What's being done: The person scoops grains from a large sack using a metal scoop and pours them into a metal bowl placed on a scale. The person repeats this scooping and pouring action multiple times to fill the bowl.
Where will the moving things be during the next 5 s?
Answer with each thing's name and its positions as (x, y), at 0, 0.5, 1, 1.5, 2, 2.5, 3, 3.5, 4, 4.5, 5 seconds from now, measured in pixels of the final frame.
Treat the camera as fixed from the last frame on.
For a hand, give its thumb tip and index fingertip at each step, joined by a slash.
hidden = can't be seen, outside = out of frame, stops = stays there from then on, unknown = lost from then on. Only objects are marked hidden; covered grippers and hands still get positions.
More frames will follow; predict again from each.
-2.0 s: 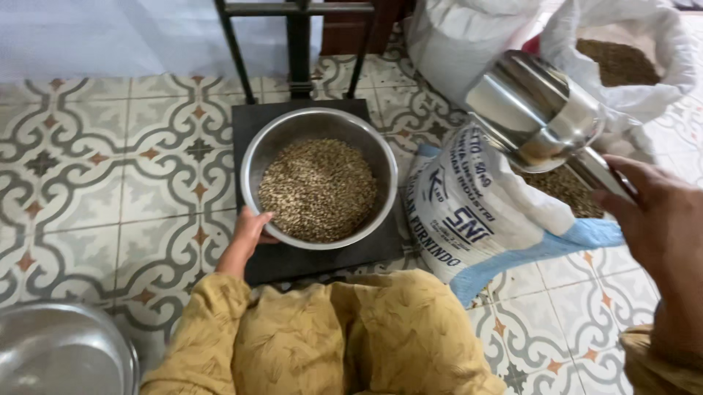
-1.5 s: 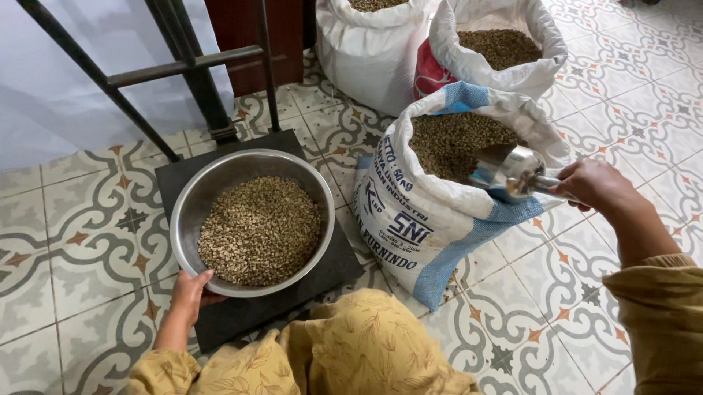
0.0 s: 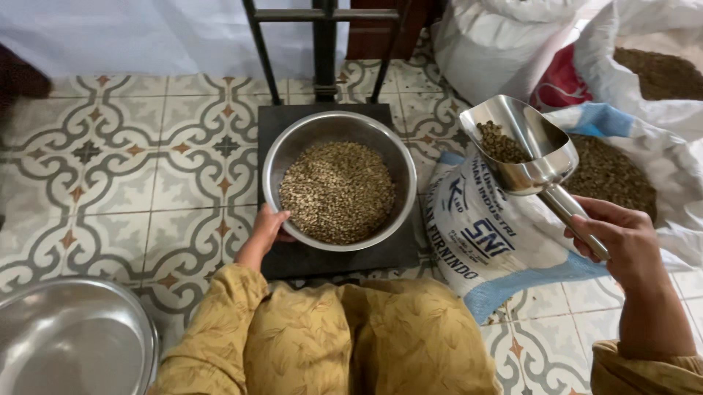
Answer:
metal scoop: (527, 151) (378, 171) (325, 196) (353, 144) (366, 185) (382, 195) (532, 143) (659, 236) (600, 206) (625, 201) (543, 171)
right hand: (574, 220)/(567, 199) (427, 202)/(422, 179) (372, 215)/(365, 195) (390, 169)/(384, 147) (407, 191)/(390, 179) (431, 199)/(423, 195) (588, 242)/(594, 200) outside (621, 239)/(634, 247) (638, 267)/(632, 260) (592, 241)/(586, 220)

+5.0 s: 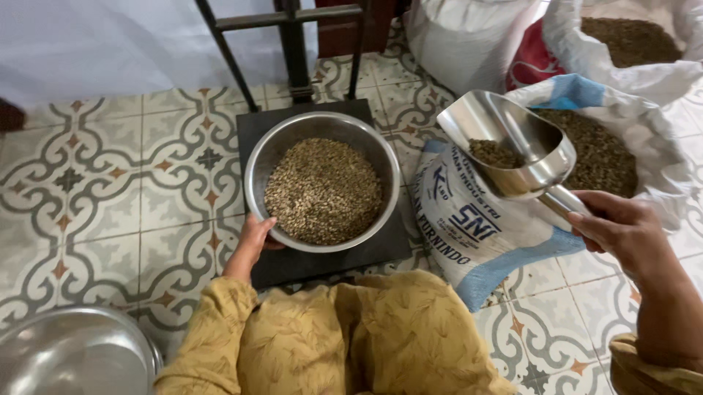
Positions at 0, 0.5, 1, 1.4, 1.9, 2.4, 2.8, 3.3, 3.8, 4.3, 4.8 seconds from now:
metal scoop: (516, 151) (359, 177) (430, 129) (627, 161) (569, 172) (578, 158) (626, 157) (412, 173) (343, 163) (571, 129) (559, 178)
left hand: (276, 217)/(270, 211) (279, 217)/(266, 214) (275, 215)/(269, 216) (274, 221)/(270, 211) (275, 219)/(274, 215) (275, 220)/(274, 213) (274, 220)/(272, 212) (279, 214)/(271, 212) (275, 215)/(256, 211) (275, 217)/(269, 217) (273, 219)/(271, 211)
right hand: (569, 217)/(563, 197) (405, 193)/(407, 182) (489, 178)/(498, 142) (685, 217)/outside (603, 210)/(600, 218) (607, 211)/(602, 202) (671, 225)/(671, 206) (476, 216)/(471, 197) (388, 177)/(382, 158) (631, 196)/(636, 165) (615, 214)/(607, 218)

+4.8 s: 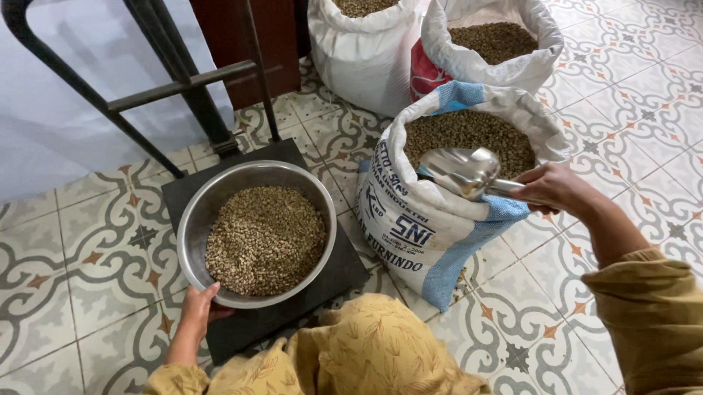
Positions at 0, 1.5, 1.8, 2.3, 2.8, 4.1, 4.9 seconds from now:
metal scoop: (464, 172) (385, 172) (289, 219) (324, 168) (480, 174) (491, 151) (289, 218)
right hand: (515, 193)/(511, 197) (454, 210)/(446, 187) (346, 232)/(341, 215) (384, 196)/(383, 162) (530, 192)/(528, 186) (540, 202)/(535, 189) (335, 226)/(331, 211)

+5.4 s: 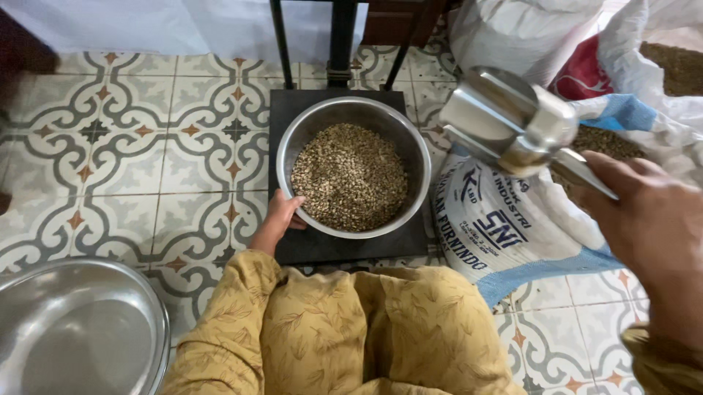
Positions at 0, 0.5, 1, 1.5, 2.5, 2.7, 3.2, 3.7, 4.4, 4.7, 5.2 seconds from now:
metal scoop: (514, 125) (613, 199) (587, 170) (640, 192) (435, 148) (515, 134) (620, 202) (591, 167) (653, 181) (529, 161) (408, 173)
right hand: (574, 188)/(580, 153) (662, 235)/(661, 235) (604, 208)/(603, 204) (676, 257)/(674, 244) (490, 182)/(489, 162) (577, 191)/(591, 160) (671, 241)/(665, 246) (605, 208)/(606, 200) (693, 257)/(696, 234) (597, 229)/(593, 200) (458, 200)/(456, 180)

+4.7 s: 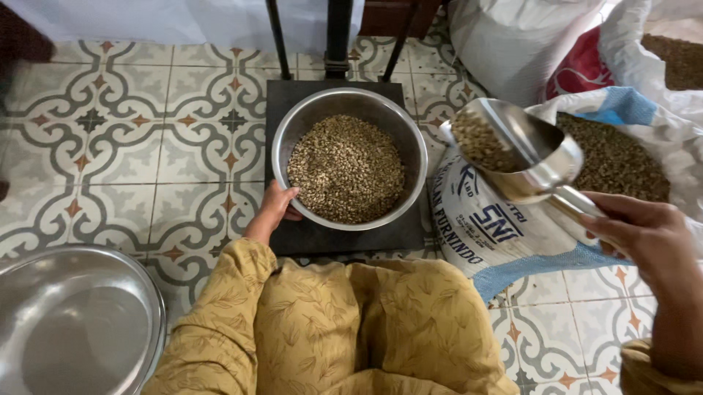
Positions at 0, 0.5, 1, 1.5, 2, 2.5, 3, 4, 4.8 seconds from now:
metal scoop: (520, 154) (400, 165) (368, 169) (335, 148) (380, 144) (362, 182) (356, 170) (606, 193) (628, 186)
right hand: (585, 222)/(582, 193) (450, 193)/(448, 173) (394, 188)/(401, 178) (372, 167)/(381, 162) (417, 156)/(427, 158) (411, 191)/(405, 180) (405, 180)/(404, 173) (643, 235)/(649, 233) (648, 246)/(646, 236)

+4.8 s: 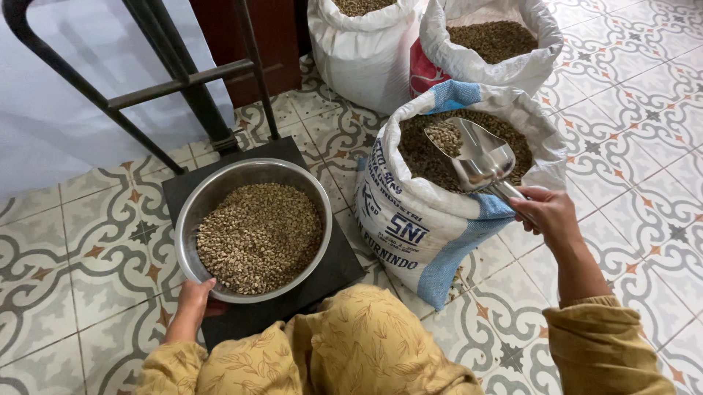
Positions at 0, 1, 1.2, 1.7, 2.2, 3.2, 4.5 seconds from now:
metal scoop: (477, 157) (288, 221) (284, 216) (480, 143) (457, 159) (420, 153) (476, 168)
right hand: (512, 200)/(509, 191) (336, 233)/(333, 215) (334, 225)/(333, 206) (526, 174)/(543, 155) (489, 181)/(492, 175) (481, 199)/(477, 175) (516, 184)/(524, 194)

